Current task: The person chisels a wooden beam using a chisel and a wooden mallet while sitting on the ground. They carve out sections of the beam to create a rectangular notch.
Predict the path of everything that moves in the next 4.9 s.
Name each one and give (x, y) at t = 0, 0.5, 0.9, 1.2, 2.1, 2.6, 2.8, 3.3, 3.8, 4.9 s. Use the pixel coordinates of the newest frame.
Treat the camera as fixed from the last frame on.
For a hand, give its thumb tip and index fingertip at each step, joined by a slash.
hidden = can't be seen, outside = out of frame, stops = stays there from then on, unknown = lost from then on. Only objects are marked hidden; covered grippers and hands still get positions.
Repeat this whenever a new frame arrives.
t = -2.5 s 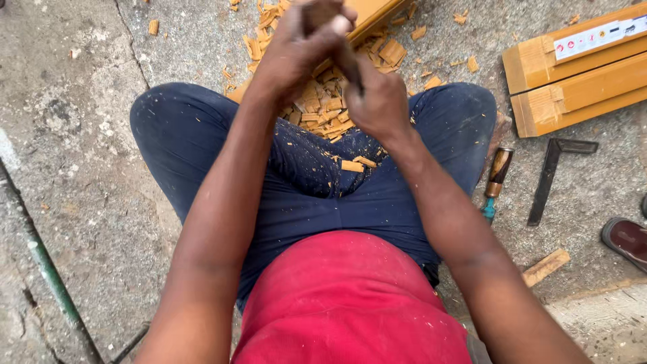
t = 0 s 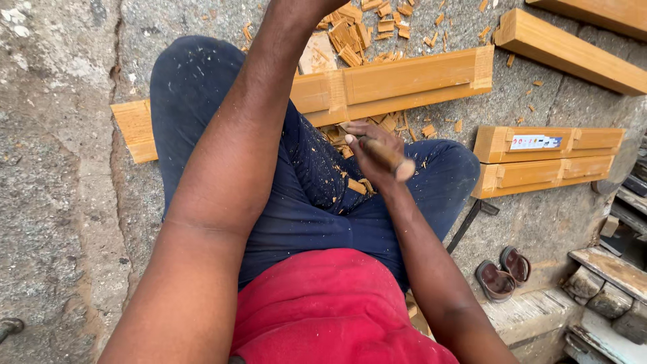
chisel with brown handle and red band: (372, 149) (389, 141) (522, 178) (487, 191) (450, 233) (450, 233) hidden hidden hidden hidden
wide chisel with blue neck and metal-ringed handle: (465, 241) (465, 241) (465, 241) (465, 241) (460, 234) (535, 266) outside (593, 242) (524, 185) (492, 156)
right hand: (344, 134)/(346, 128) (365, 138)/(372, 137) (498, 181)/(495, 186) (456, 189)/(461, 184) (425, 226)/(429, 229) (481, 231)/(473, 227) (536, 223)/(516, 209) (473, 197)/(472, 186) (442, 226)/(433, 221) (563, 268)/(585, 245)

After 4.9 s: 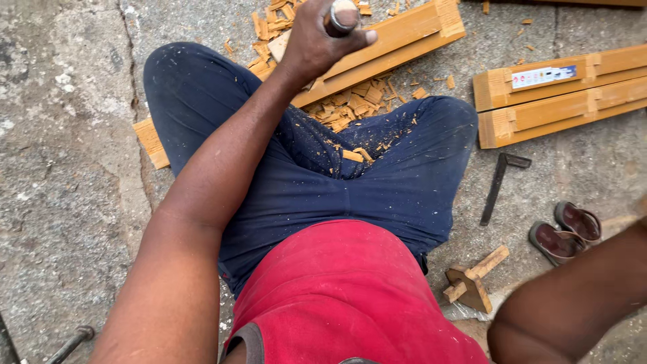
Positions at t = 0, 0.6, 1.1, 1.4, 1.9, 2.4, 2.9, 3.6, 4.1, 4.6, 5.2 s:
wide chisel with blue neck and metal-ringed handle: (339, 24) (335, 28) (337, 30) (337, 34) (332, 26) (337, 30) (328, 22) (298, 6) (338, 30) (340, 30) (347, 31)
club-shaped wooden mallet: hidden (462, 76) (623, 150) (532, 104) (407, 40) (615, 75) (514, 69) (440, 65) (446, 119) (442, 117) (441, 116)
left hand: (375, 37)/(356, 14) (369, 41)/(337, 41) (370, 43)/(343, 40) (368, 47)/(342, 42) (360, 41)/(339, 36) (369, 38)/(341, 41) (365, 26)/(331, 29) outside/(326, 7) (372, 36)/(346, 35) (371, 39)/(346, 33) (377, 41)/(357, 25)
right hand: (552, 178)/(571, 150) (451, 142)/(450, 107) (596, 165)/(618, 107) (540, 168)/(552, 128) (435, 143)/(431, 98) (526, 173)/(552, 118) (516, 164)/(529, 123) (447, 162)/(441, 127) (442, 185)/(441, 167) (442, 183)/(440, 163) (442, 182)/(441, 157)

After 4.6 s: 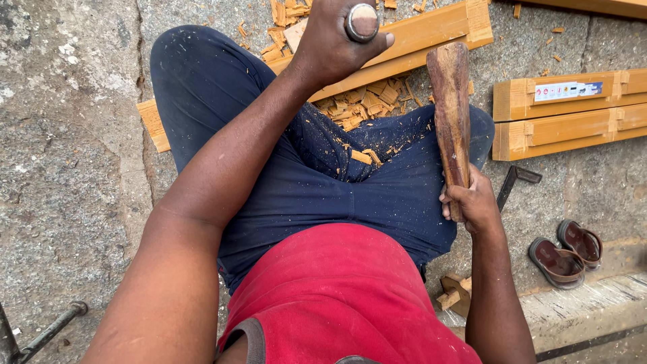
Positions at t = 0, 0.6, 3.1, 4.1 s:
wide chisel with blue neck and metal-ringed handle: (358, 27) (365, 28) hidden (344, 44)
club-shaped wooden mallet: (452, 123) (450, 123) (580, 189) (418, 64)
left hand: (389, 39)/(364, 30) (395, 41)/(375, 22) (394, 36)/(382, 41) (372, 60)/(361, 50)
right hand: (446, 192)/(445, 171) (446, 191)/(447, 165) (590, 168)/(589, 161) (430, 151)/(433, 106)

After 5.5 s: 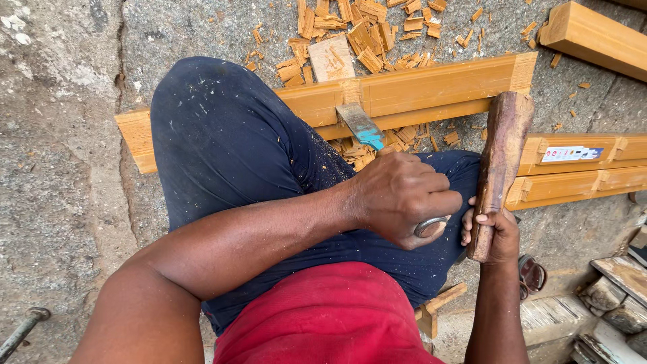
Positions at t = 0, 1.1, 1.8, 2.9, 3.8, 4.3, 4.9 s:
wide chisel with blue neck and metal-ringed handle: (389, 162) (400, 170) (418, 161) (430, 158) (387, 180) (423, 130) (474, 125)
club-shaped wooden mallet: (500, 170) (596, 198) (582, 223) (490, 204) (432, 187) (462, 171) (489, 206)
left hand: (438, 220)/(436, 207) (449, 209)/(437, 190) (446, 185)/(424, 164) (461, 166)/(444, 165) (441, 176)/(441, 160) (452, 132)/(439, 118) (481, 145)/(486, 120)
right hand: (485, 217)/(472, 201) (515, 288)/(516, 251) (470, 296)/(498, 281) (459, 256)/(457, 236) (450, 283)/(467, 245) (434, 268)/(459, 232) (445, 263)/(448, 240)

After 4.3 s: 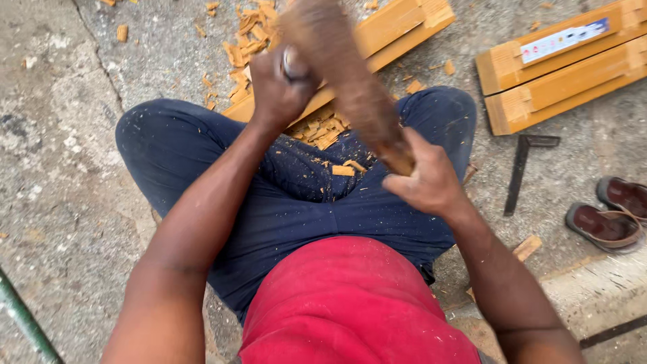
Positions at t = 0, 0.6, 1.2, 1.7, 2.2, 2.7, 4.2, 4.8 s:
wide chisel with blue neck and metal-ringed handle: (293, 67) (377, 53) (369, 55) (331, 80) hidden hidden (287, 64) (282, 74)
club-shaped wooden mallet: (349, 81) (452, 113) (422, 102) (427, 108) (370, 112) (371, 104) (456, 103) (445, 98)
left hand: (312, 56)/(301, 53) (394, 64)/(388, 45) (393, 61)/(368, 64) (375, 64)/(360, 51) (463, 98)/(464, 87) (477, 122)/(476, 111) (324, 59)/(300, 68) (316, 78)/(298, 82)
right hand: (389, 177)/(391, 135) (435, 185)/(433, 164) (439, 154)/(430, 139) (439, 172)/(433, 157) (360, 154)/(372, 139) (358, 136)/(370, 120) (443, 156)/(450, 144) (429, 182)/(433, 146)

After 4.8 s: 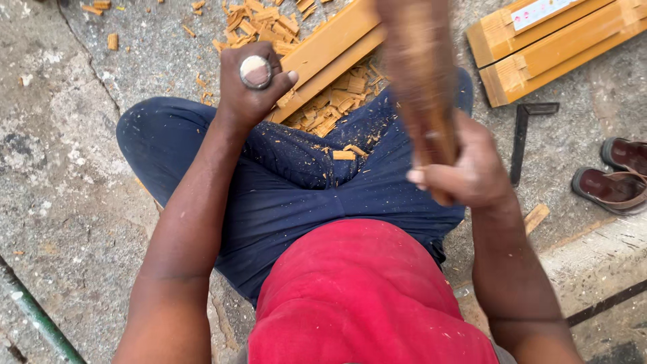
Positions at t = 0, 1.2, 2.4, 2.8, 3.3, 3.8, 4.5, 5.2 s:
wide chisel with blue neck and metal-ringed handle: (258, 75) (247, 51) (285, 46) (271, 46) (299, 34) (298, 38) (259, 58) (250, 68)
club-shaped wooden mallet: (425, 81) (433, 85) (330, 53) (552, 72) (446, 68) (384, 66) (541, 58) (597, 64)
left hand: (292, 75)/(275, 81) (267, 23)/(257, 36) (325, 40)/(308, 39) (310, 29)/(291, 50) (344, 32)/(312, 49) (331, 40)/(312, 36) (286, 41)/(281, 54) (275, 52)/(270, 63)
right hand: (417, 169)/(418, 131) (438, 145)/(437, 133) (406, 152)/(398, 111) (504, 169)/(504, 104) (524, 193)/(521, 129) (442, 170)/(424, 131) (463, 155)/(502, 65) (511, 124)/(542, 50)

